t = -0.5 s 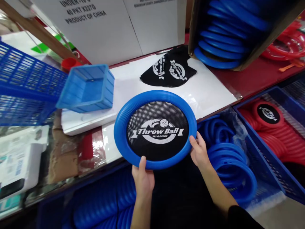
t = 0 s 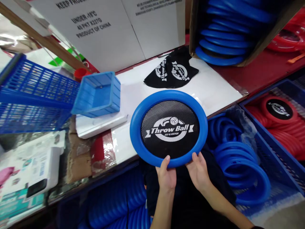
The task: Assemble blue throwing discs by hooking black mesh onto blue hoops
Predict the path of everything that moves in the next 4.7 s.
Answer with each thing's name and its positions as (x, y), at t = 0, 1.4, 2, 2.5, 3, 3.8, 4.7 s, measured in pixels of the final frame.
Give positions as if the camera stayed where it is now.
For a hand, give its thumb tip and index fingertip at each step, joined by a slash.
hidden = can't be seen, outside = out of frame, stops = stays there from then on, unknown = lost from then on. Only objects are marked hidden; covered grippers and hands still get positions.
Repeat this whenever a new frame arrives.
blue throwing disc with black mesh: (169, 128) (165, 136) (187, 153) (186, 163) (192, 169) (198, 171) (199, 160)
left hand: (168, 153)/(158, 145) (168, 161)/(159, 154) (162, 174)/(150, 159) (171, 177)/(177, 166) (156, 190)/(159, 167) (178, 185)/(184, 169) (190, 176)/(191, 156)
right hand: (194, 148)/(191, 139) (197, 147)/(194, 145) (212, 148)/(221, 127) (205, 169)/(199, 158) (226, 169)/(216, 152) (215, 186)/(209, 167) (216, 162)/(210, 156)

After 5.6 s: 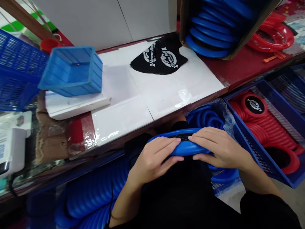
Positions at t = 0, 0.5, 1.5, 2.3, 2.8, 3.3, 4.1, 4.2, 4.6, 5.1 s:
blue throwing disc with black mesh: (184, 144) (181, 140) (175, 135) (180, 135) (180, 137) (181, 139) (180, 137) (180, 138) (176, 138) (175, 139)
left hand: (181, 158)/(185, 141) (175, 152)/(178, 139) (150, 151)/(148, 138) (167, 144)/(168, 131) (171, 149)/(176, 135) (172, 150)/(174, 137) (176, 151)/(176, 132) (179, 152)/(180, 135) (159, 147)/(164, 133) (170, 152)/(172, 137)
right hand: (194, 157)/(187, 140) (187, 149)/(186, 132) (204, 129)/(196, 120) (192, 141)/(191, 125) (189, 149)/(186, 133) (188, 147)/(185, 134) (189, 143)/(183, 129) (184, 145)/(179, 132) (191, 144)/(187, 128) (183, 152)/(179, 135)

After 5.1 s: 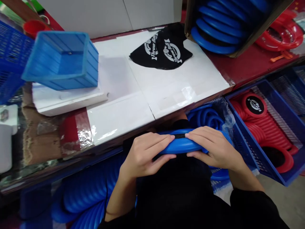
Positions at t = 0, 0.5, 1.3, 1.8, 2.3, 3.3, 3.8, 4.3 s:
blue throwing disc with black mesh: (180, 142) (181, 143) (184, 140) (185, 140) (190, 144) (170, 145) (168, 147) (155, 155)
left hand: (174, 156)/(176, 140) (176, 155)/(177, 141) (173, 153)/(179, 137) (180, 151)/(185, 138) (162, 159)/(163, 146) (142, 155)/(140, 140) (156, 167)/(157, 147) (151, 169)/(151, 156)
right hand: (188, 155)/(184, 138) (186, 153)/(186, 142) (195, 151)/(191, 138) (188, 148)/(185, 139) (209, 158)/(206, 132) (198, 143)/(196, 135) (181, 149)/(176, 139) (158, 167)/(156, 153)

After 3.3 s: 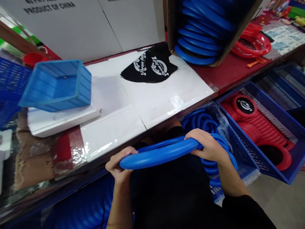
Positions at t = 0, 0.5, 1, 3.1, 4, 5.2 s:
blue throwing disc with black mesh: (161, 153) (156, 155) (143, 165) outside hidden hidden
left hand: (134, 165)/(132, 151) (146, 176)/(144, 156) (140, 179)/(139, 165) outside (121, 166)/(126, 164) (97, 112)/(104, 108)
right hand: (187, 148)/(184, 140) (170, 155)/(164, 146) (147, 176)/(144, 162) (112, 171)/(112, 161) (181, 130)/(181, 127) (117, 218)/(110, 218)

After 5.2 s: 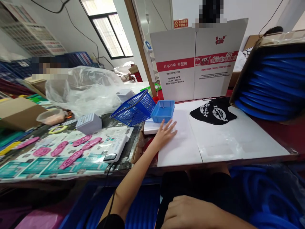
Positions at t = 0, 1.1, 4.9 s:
flat white box: (154, 127) (150, 119) hidden
small light blue tray: (163, 111) (156, 104) hidden
left hand: (172, 133)/(176, 132) (155, 123)/(161, 120) unknown
right hand: outside (161, 130)/(163, 122) unknown

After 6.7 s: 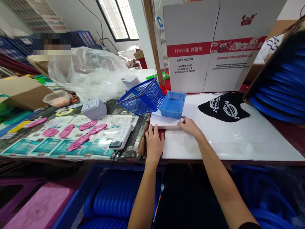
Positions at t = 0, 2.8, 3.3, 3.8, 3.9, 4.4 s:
blue plastic hoop: hidden outside outside outside outside (235, 158)
small light blue tray: (173, 104) (163, 105) stops
right hand: (178, 123)/(179, 118) (265, 218)/(265, 211) outside unknown

